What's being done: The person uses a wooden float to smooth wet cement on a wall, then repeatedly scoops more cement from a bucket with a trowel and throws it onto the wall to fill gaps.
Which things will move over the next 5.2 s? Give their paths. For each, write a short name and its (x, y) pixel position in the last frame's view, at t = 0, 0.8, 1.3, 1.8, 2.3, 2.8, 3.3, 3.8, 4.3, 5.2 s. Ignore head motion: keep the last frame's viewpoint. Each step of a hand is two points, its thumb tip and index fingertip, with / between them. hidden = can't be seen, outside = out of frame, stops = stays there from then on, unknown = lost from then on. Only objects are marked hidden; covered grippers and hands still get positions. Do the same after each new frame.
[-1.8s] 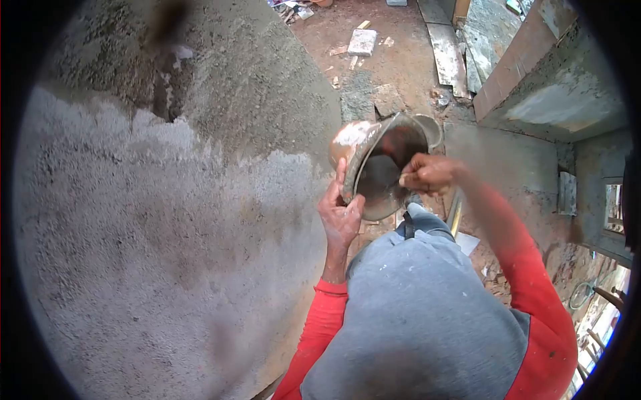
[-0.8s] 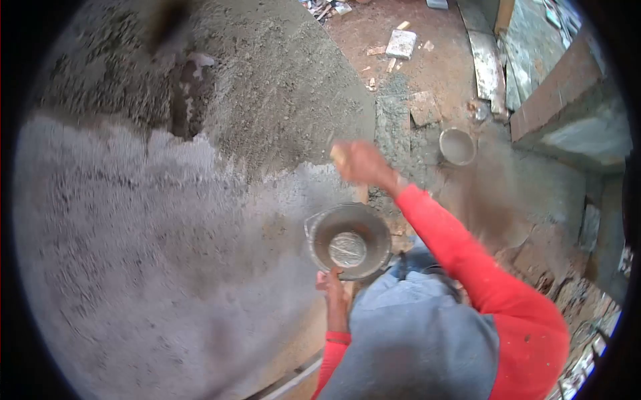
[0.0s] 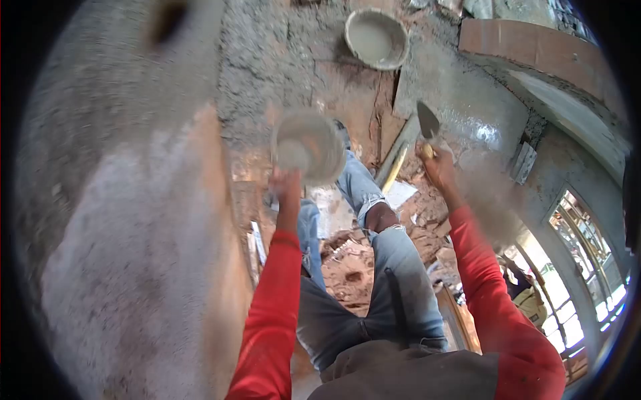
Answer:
cement-stained bucket: (306, 148) (324, 103) stops
trowel with wooden handle: (428, 133) (343, 123) stops
long wooden float: (398, 156) (398, 156) (398, 156) (398, 156) (398, 156) (398, 158) (394, 221) (410, 277) outside hidden
left hand: (299, 180)/(297, 175) (286, 123)/(297, 119) (282, 92)/(295, 83) (185, 178)/(191, 178) (268, 267)/(269, 263) (283, 301)/(284, 299) (268, 288)/(271, 285) (242, 361)/(238, 348) outside unknown
right hand: (420, 156)/(421, 156) (373, 34)/(369, 41) (302, 103)/(293, 94) (221, 104)/(225, 93) (376, 149)/(380, 154) (384, 172)/(392, 173) (390, 243)/(397, 245) (413, 294)/(424, 283) outside unknown

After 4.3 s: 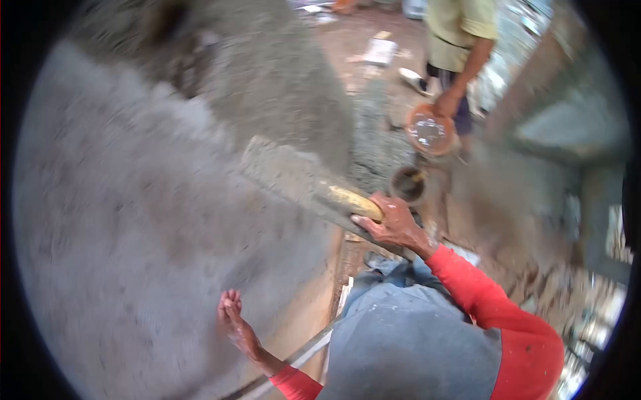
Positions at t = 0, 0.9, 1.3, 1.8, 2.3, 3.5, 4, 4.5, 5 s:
long wooden float: (325, 195) (190, 157) (259, 189) (253, 189) (247, 182) (286, 151) (222, 119) (275, 102) (243, 167)
right hand: (358, 220)/(368, 208) (208, 186)/(230, 181) (260, 202)/(271, 204) (258, 205)/(269, 208) (253, 200)/(265, 204) (282, 137)/(285, 154) (227, 137)/(247, 141) (272, 85)/(278, 105) (254, 184)/(266, 185)

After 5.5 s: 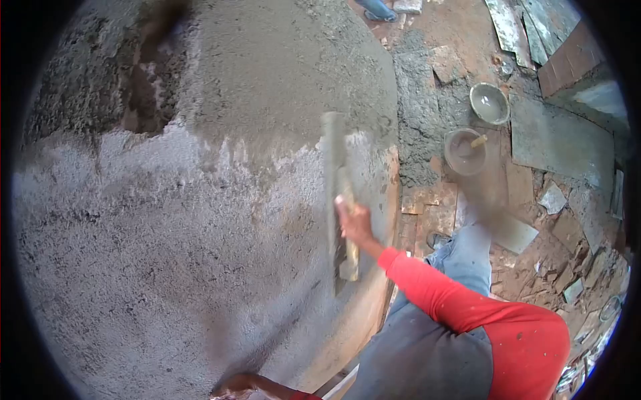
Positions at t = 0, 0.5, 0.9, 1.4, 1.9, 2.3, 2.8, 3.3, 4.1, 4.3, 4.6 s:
long wooden float: (340, 202) (353, 213) (368, 180) (374, 167) (346, 117) (311, 161) (346, 99) (210, 49) (262, 46) (308, 22) (315, 99)
right hand: (336, 201)/(340, 209) (348, 206)/(348, 217) (365, 171)/(364, 186) (370, 158)/(371, 175) (349, 126)/(352, 137) (326, 185)/(332, 181) (344, 90)/(351, 110) (231, 63)/(262, 71) (270, 50)/(291, 67) (299, 1)/(310, 22) (311, 90)/(318, 102)

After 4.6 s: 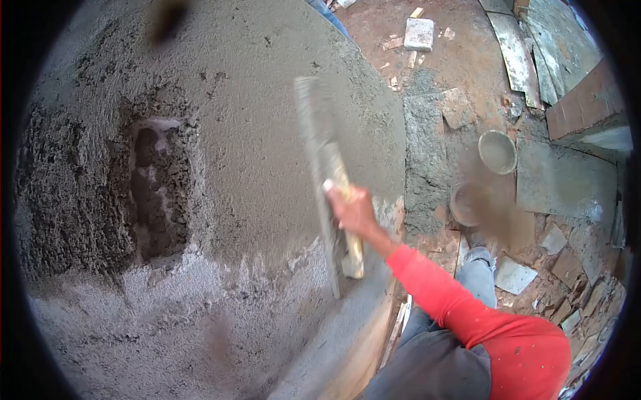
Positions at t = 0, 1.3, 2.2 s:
long wooden float: (329, 188) (325, 190) (327, 112)
right hand: (325, 181)/(331, 189) (323, 165)/(327, 184) (316, 72)/(326, 96)

